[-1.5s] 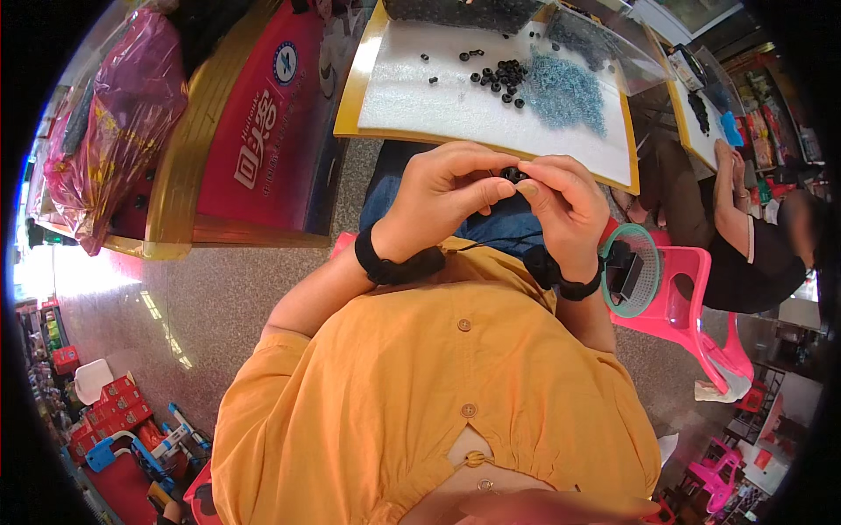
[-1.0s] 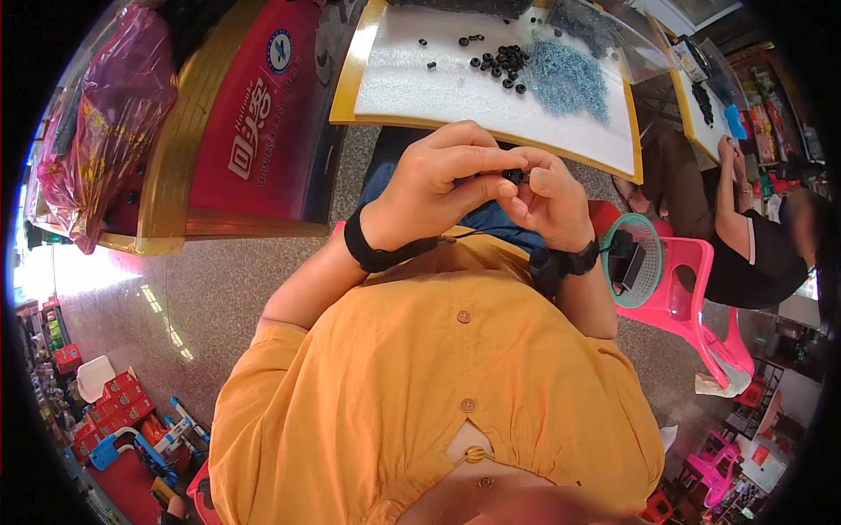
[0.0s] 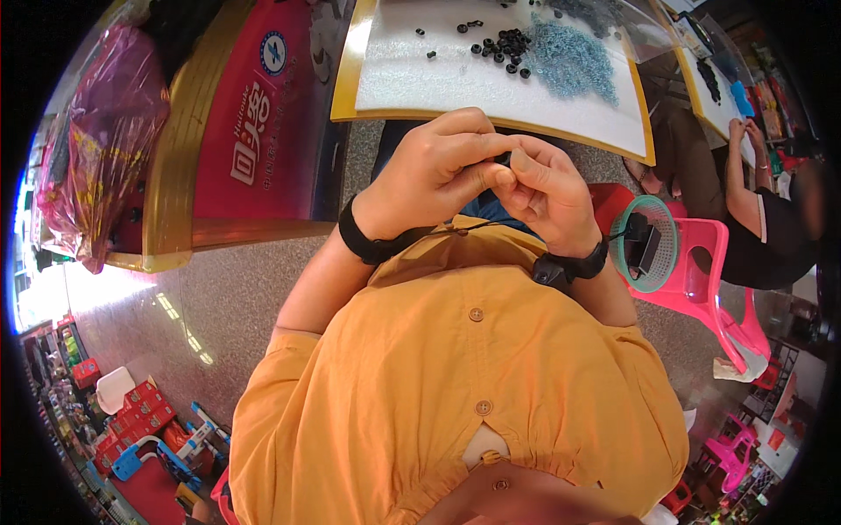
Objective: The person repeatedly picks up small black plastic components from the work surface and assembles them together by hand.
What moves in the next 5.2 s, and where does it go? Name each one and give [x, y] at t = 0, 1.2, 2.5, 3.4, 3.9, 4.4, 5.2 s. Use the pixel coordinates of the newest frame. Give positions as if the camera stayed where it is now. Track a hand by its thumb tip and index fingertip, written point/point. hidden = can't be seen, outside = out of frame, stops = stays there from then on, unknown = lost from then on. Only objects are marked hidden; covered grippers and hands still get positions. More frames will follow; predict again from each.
black plastic cap assembly: [503, 159] outside hidden hidden hidden hidden hidden
round black plastic cap: [461, 28] [461, 28] [459, 112] [456, 106] [451, 102] [447, 98] [455, 95]
small black plastic insert: [431, 54] [431, 54] [431, 54] [431, 54] [431, 54] [446, 68] [478, 99]
left hand: [506, 173]/[520, 144] [479, 128]/[483, 114] [452, 114]/[464, 119] [459, 118]/[464, 105] [451, 108]/[459, 100] [449, 107]/[454, 96] [459, 100]/[462, 93]
right hand: [525, 146]/[488, 147] outside [471, 118]/[462, 105] [473, 108]/[464, 96] [467, 114]/[453, 96] [440, 59]/[436, 54] [490, 104]/[474, 91]

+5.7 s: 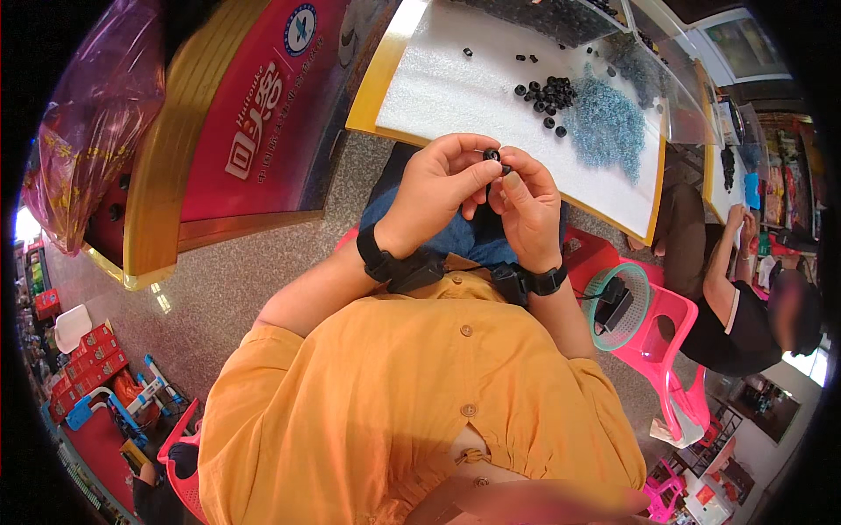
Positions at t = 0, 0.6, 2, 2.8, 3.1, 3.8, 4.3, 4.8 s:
round black plastic cap: [491, 155] [491, 155] [510, 182] [513, 185] [512, 187] [515, 193] [519, 195] [520, 209]
small black plastic insert: [506, 169] [505, 171] [523, 185] [524, 186] [524, 188] [525, 194] [531, 197] [531, 209]
left hand: [496, 162]/[498, 148] [493, 159]/[497, 151] [508, 192]/[519, 177] [509, 196]/[515, 176] [505, 198]/[515, 173] [507, 202]/[520, 178] [516, 208]/[526, 185] [512, 218]/[528, 194]
right hand: [512, 176]/[506, 156] [504, 181]/[506, 161] [520, 191]/[524, 176] [524, 192]/[529, 178] [520, 195]/[528, 181] [522, 202]/[526, 185] [533, 203]/[534, 186] [545, 203]/[514, 197]

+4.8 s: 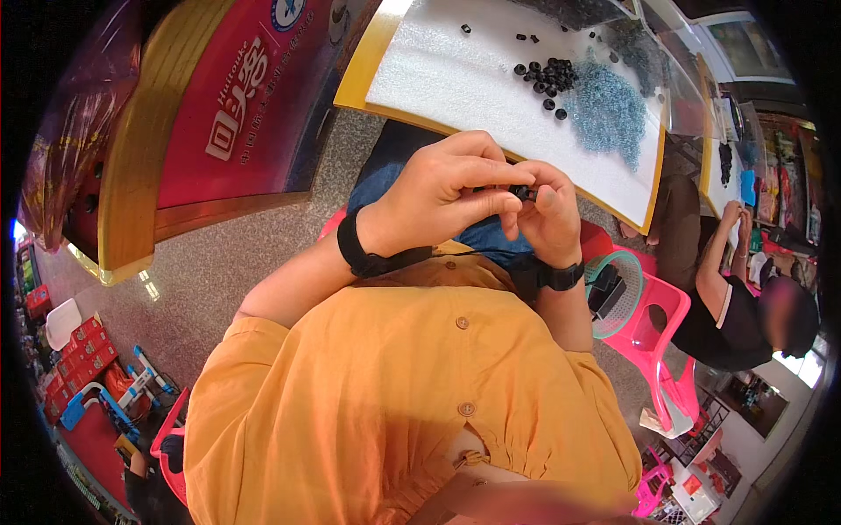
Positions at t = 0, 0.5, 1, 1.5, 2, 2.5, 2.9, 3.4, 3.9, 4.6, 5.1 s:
round black plastic cap: [519, 193] [507, 191] [531, 222] [517, 206] [512, 181] hidden hidden hidden hidden hidden hidden
round black plastic cap: [519, 70] [519, 70] [519, 70] [519, 70] [519, 70] [519, 70] [522, 67] [474, 117] [475, 119] [484, 128] [471, 117]
left hand: [510, 202]/[529, 178] [502, 198]/[520, 175] [519, 235]/[546, 211] [513, 212]/[522, 200] [506, 191]/[522, 160] [478, 141]/[488, 121] [472, 131]/[482, 121] [470, 125]/[482, 113] [475, 133]/[485, 109] [473, 129]/[486, 119] [470, 123]/[479, 116]
right hand: [546, 189]/[512, 180] [534, 187]/[492, 176] [556, 218]/[512, 206] [540, 202]/[503, 204] [543, 167]/[511, 174] [635, 30]/[636, 21] [522, 82]/[522, 69] [503, 91]/[495, 78] [511, 76]/[506, 69] [495, 137]/[488, 119] [486, 102]/[478, 90]

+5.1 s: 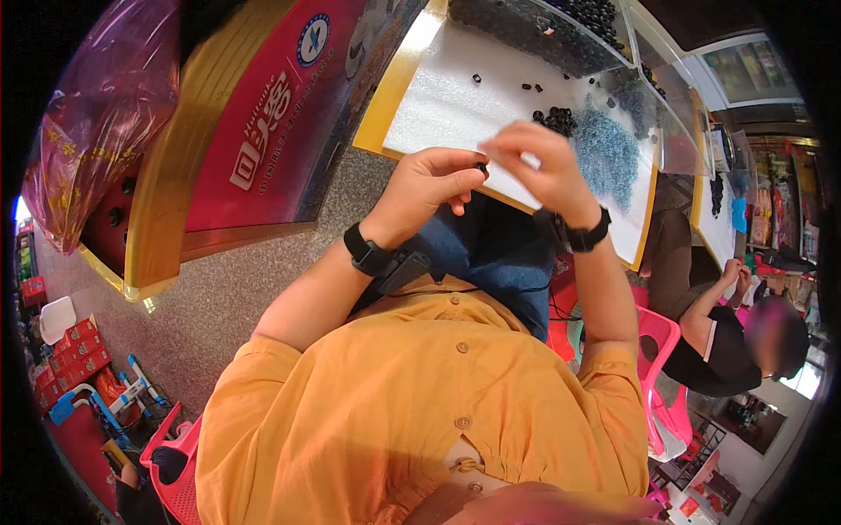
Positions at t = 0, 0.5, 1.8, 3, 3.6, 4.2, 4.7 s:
round black plastic cap: [481, 169] [477, 163] [503, 203] [512, 214] [511, 222] [512, 228] [516, 237]
small black plastic insert: [476, 79] [480, 91] [513, 211] [528, 217] [521, 223] [520, 227] [522, 237]
left hand: [479, 173]/[486, 165] [478, 172]/[485, 159] [504, 213]/[505, 192] [506, 224]/[511, 202] [504, 233]/[511, 208] [505, 240]/[515, 216] [505, 246]/[518, 224]
right hand: [494, 153]/[487, 141] [487, 97]/[483, 87] [511, 222]/[513, 198] [529, 227]/[529, 207] [519, 230]/[524, 213] [518, 235]/[522, 218] [527, 236]/[516, 220]

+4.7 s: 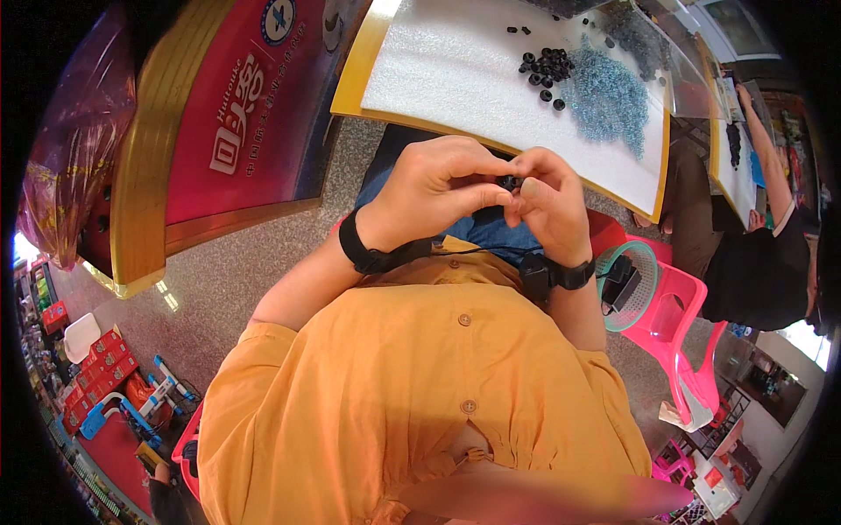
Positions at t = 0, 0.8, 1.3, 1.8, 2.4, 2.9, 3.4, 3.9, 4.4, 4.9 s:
round black plastic cap: [507, 182] [511, 193] [507, 182] [691, 22] hidden hidden hidden hidden hidden hidden
round black plastic cap: [528, 58] [528, 58] [528, 58] [528, 58] [528, 49] [488, 137] [489, 140] [489, 140] [489, 140] [498, 157]
left hand: [501, 196]/[513, 171] [505, 211]/[521, 180] [504, 206]/[521, 175] [489, 159]/[495, 144] [473, 141]/[482, 130] [475, 150]/[482, 125] [477, 149]/[482, 129] unknown
right hand: [525, 184]/[512, 167] [535, 194]/[501, 182] [523, 180]/[493, 171] [683, 21]/[696, 18] [527, 55]/[531, 56] [492, 136]/[476, 140] [574, 107]/[577, 103] [580, 120]/[580, 118] [570, 123]/[573, 115] [512, 156]/[511, 146]

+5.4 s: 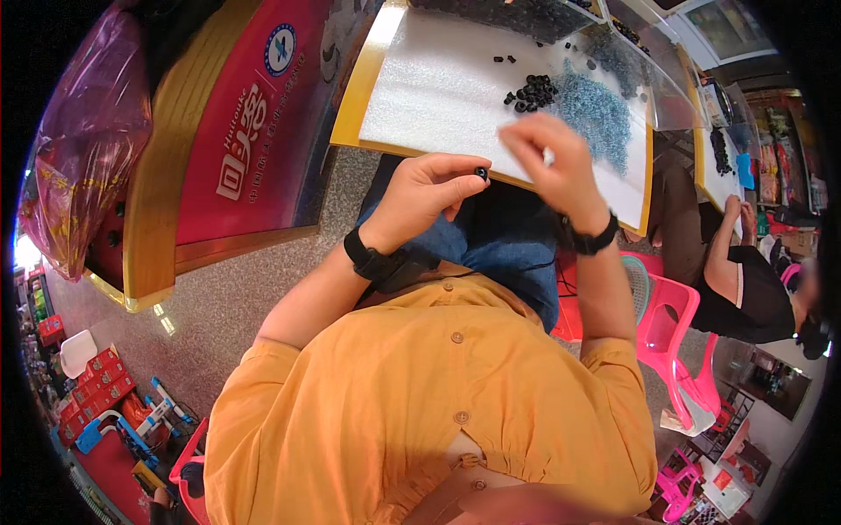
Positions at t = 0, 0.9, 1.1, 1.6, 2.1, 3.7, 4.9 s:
round black plastic cap: [481, 173] [472, 160] [483, 172] [490, 181] [487, 181] [493, 196] [487, 192]
small black plastic insert: [498, 59] [508, 148] [513, 172] [509, 181] [500, 187] stops
left hand: [480, 181]/[488, 169] [474, 178]/[482, 155] [481, 185]/[487, 159] [486, 188]/[495, 168] [485, 182]/[495, 168] [494, 205]/[498, 181] [491, 200]/[493, 173]
right hand: [512, 142]/[507, 133] [513, 144]/[501, 135] [527, 174]/[515, 160] [523, 182]/[511, 170] [497, 195]/[501, 178] [509, 196]/[513, 180] [509, 191]/[511, 179]

